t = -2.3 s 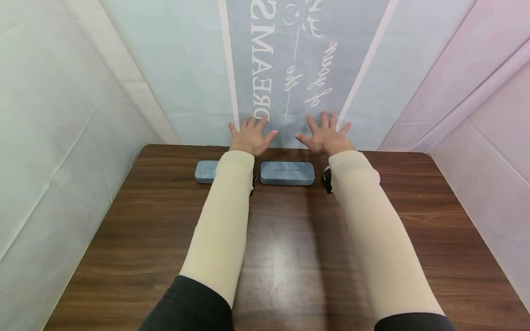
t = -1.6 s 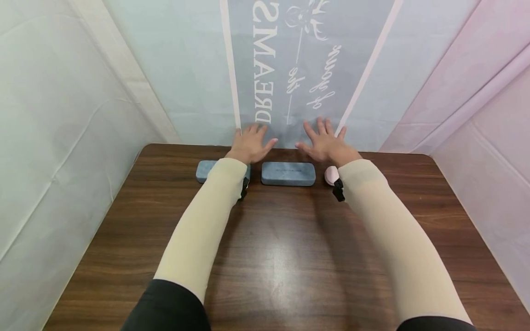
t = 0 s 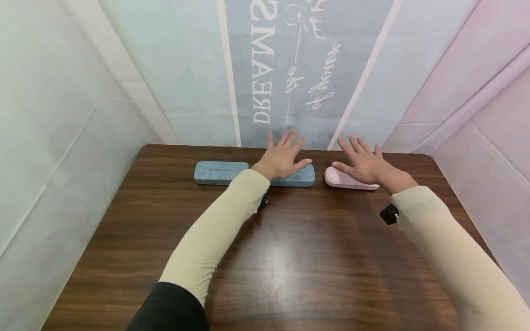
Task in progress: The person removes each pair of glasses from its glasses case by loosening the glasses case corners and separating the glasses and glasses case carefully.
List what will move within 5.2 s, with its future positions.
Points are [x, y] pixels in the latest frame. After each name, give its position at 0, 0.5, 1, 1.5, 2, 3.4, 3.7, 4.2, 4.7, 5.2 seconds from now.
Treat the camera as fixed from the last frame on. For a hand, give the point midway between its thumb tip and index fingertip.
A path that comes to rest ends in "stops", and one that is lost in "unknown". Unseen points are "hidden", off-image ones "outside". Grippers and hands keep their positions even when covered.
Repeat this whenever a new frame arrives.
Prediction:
pink glasses case: [349, 179] [349, 179] [349, 179] [349, 179] [344, 176] [345, 178] [344, 179] [344, 181] [340, 184] [330, 186]
left hand: [313, 147] [332, 157] [339, 169] [346, 177] [345, 176] [343, 180] [342, 184] [342, 188] [338, 191] [328, 195]
right hand: [341, 150] [361, 155] [370, 163] [368, 168] [369, 178] [370, 182] [369, 184] [369, 188] [365, 191] [356, 195]

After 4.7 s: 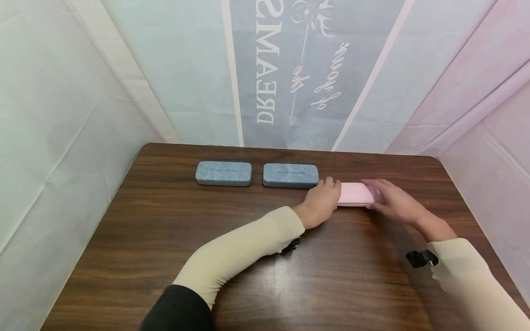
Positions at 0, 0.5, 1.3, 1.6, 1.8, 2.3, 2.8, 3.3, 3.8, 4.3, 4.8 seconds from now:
pink glasses case: [353, 194] [343, 198] [323, 202] [314, 204] [308, 204] [298, 209] stops
left hand: [343, 194] [333, 198] [313, 202] [304, 204] [298, 204] [286, 210] stops
right hand: [371, 194] [361, 198] [341, 203] [333, 205] [327, 206] [315, 210] [313, 212] stops

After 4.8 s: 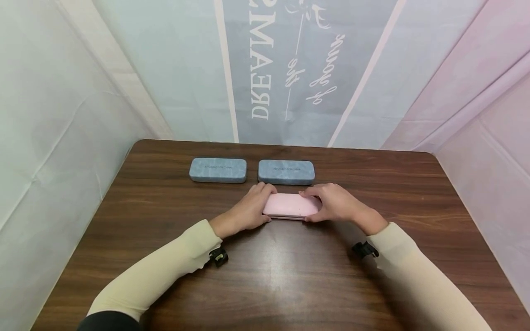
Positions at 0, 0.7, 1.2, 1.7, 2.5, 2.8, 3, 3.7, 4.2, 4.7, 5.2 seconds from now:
right hand: [306, 208] [307, 204] [307, 202] [311, 202] [312, 196] [313, 193] [312, 192] [310, 191] [311, 191] [320, 191] [320, 195]

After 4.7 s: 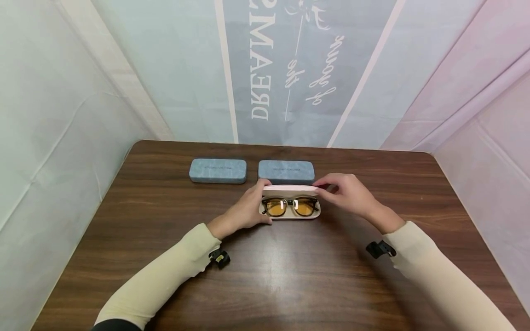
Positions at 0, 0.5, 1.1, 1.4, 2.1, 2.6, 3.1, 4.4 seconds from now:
right hand: [319, 191] [320, 195] [306, 203] [299, 205] stops

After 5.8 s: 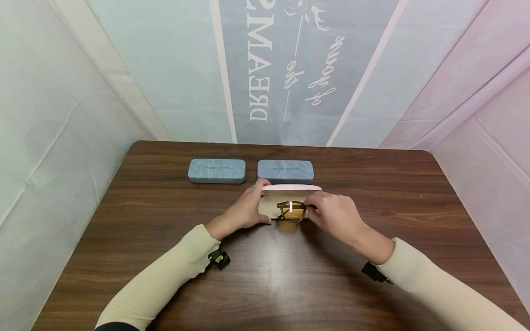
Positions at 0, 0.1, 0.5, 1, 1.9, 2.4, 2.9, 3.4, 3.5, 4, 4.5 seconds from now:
amber-lens glasses: [305, 210] [309, 211] [324, 212] [340, 215] [363, 231] [368, 235] [369, 238] stops
right hand: [313, 208] [315, 208] [332, 210] [347, 213] [369, 229] [372, 235] [375, 238] stops

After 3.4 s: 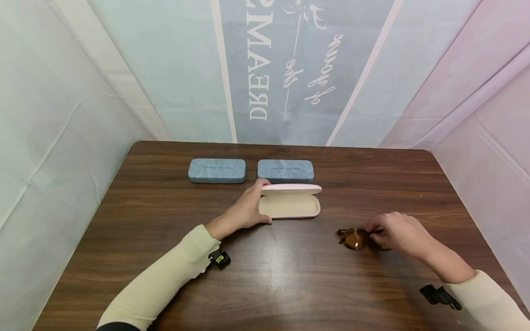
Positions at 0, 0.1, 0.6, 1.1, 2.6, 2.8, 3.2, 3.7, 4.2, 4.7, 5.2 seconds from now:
right hand: [375, 238] [375, 238] [375, 239] [374, 239] [343, 206] [336, 199] [328, 190] [316, 189] [312, 189] stops

